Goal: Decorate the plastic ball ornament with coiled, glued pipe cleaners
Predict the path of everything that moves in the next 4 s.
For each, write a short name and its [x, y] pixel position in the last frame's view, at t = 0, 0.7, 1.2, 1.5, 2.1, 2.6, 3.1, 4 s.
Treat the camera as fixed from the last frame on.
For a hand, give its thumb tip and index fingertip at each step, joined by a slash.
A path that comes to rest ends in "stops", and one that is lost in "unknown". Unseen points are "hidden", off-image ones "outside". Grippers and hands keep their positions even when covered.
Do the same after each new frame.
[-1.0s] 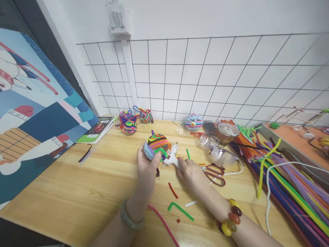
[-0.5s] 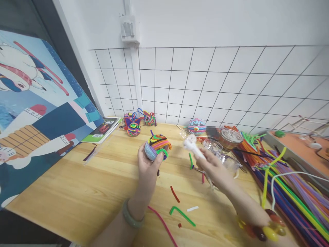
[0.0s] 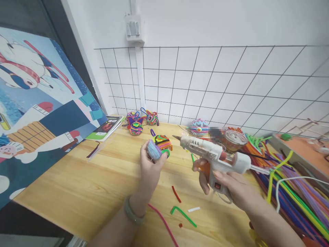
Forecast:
white hot glue gun: [214, 158] [201, 164] stops
right hand: [210, 171]/[198, 173] [197, 174]/[196, 182] [197, 174]/[195, 180] [196, 174]/[195, 181] [196, 174]/[197, 182] stops

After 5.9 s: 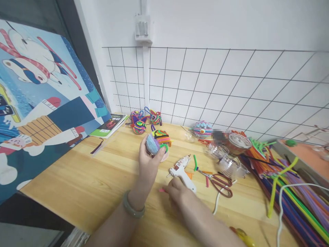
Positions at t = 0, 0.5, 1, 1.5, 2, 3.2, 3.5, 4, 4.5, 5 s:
multicolored pipe-cleaner ball ornament: [158, 143] [179, 155] [181, 157] [181, 158] [182, 159] [181, 161] [182, 161] [180, 162] [181, 162] [179, 159]
long pink pipe cleaner: [162, 190] [193, 161] [193, 162] [191, 160] [191, 160] [189, 161] [190, 161] [188, 161] [189, 161] [192, 161]
left hand: [165, 146]/[151, 134] [184, 163]/[171, 144] [186, 165]/[175, 147] [181, 160]/[175, 146] [180, 160]/[176, 149] [179, 161]/[175, 150] [179, 160]/[177, 150] [179, 162]/[175, 151] [180, 161]/[175, 150] [177, 158]/[172, 148]
right hand: [171, 190]/[165, 197] [199, 168]/[189, 163] [197, 169]/[190, 163] [197, 171]/[188, 163] [196, 172]/[187, 164] [194, 173]/[186, 166] [194, 173]/[186, 166] [193, 173]/[185, 167] [192, 170]/[186, 162] [195, 171]/[189, 165]

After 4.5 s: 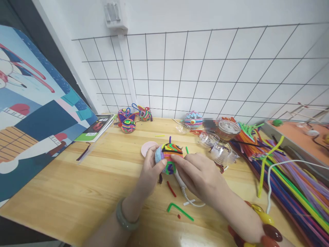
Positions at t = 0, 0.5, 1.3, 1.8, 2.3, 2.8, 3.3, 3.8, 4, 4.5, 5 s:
long pink pipe cleaner: [169, 160] [172, 159] [172, 159] [191, 186] [190, 191] [191, 192] [168, 158] [170, 158] [169, 157] [175, 166] [176, 168]
left hand: [167, 158]/[162, 146] [163, 155]/[159, 145] [162, 155]/[160, 145] [161, 155]/[160, 145] [160, 154]/[159, 144] [164, 156]/[160, 145] [165, 155]/[162, 146] [166, 155]/[163, 149] [164, 154]/[161, 147] [160, 153]/[157, 145] [161, 153]/[156, 145]
right hand: [179, 166]/[172, 158] [182, 166]/[175, 161] [181, 168]/[172, 162] [180, 169]/[170, 161] [178, 169]/[170, 160] [177, 169]/[169, 159] [178, 169]/[171, 160] [177, 169]/[169, 161] [176, 170]/[168, 159] [178, 170]/[174, 167] [177, 171]/[168, 168]

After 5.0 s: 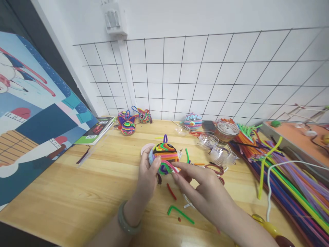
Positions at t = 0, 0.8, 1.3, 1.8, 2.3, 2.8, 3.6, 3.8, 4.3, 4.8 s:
multicolored pipe-cleaner ball ornament: [164, 157] [166, 160] [167, 163] [169, 165] [155, 153] [153, 151] [149, 150] [147, 150] [149, 151] [149, 151]
white hot glue gun: [182, 175] [182, 175] [182, 175] [182, 175] [182, 175] [171, 168] [192, 146] [185, 151] [164, 174] [167, 170]
long pink pipe cleaner: [175, 170] [230, 198] [208, 202] [207, 201] [174, 195] [181, 170] [175, 147] [160, 132] [186, 150] [187, 154]
left hand: [160, 155]/[155, 147] [163, 154]/[162, 149] [167, 156]/[165, 151] [165, 155]/[167, 152] [145, 146]/[153, 145] [143, 146]/[150, 143] [139, 145]/[148, 142] stops
right hand: [176, 172]/[167, 170] [185, 173]/[174, 164] [178, 172]/[169, 165] [181, 167]/[171, 160] [185, 168]/[186, 167] [181, 177]/[179, 176] [192, 149]/[192, 158] [189, 157]/[189, 168] [176, 178]/[182, 187] [179, 178]/[181, 186]

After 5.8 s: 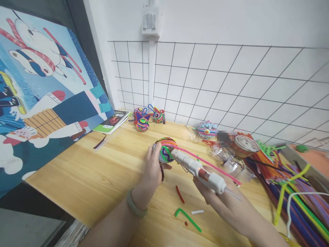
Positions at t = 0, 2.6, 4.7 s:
multicolored pipe-cleaner ball ornament: [167, 150] [178, 159] [181, 162]
long pink pipe cleaner: [205, 162] [208, 184] [180, 160]
left hand: [160, 143]/[165, 143] [173, 151]/[172, 147] [173, 152]/[181, 154]
right hand: [198, 182]/[198, 188] [201, 181]/[191, 166] [191, 181]/[181, 167]

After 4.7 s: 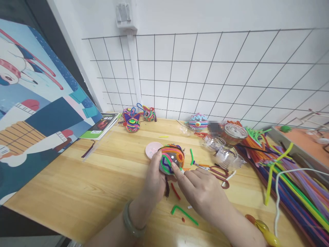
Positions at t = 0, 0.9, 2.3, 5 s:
multicolored pipe-cleaner ball ornament: [171, 160] [172, 160] [173, 159] [166, 155]
long pink pipe cleaner: [170, 158] [170, 159] [173, 166] [191, 184]
left hand: [162, 151]/[171, 152] [162, 151]/[171, 149] [173, 156]/[174, 154] [161, 149]/[165, 148]

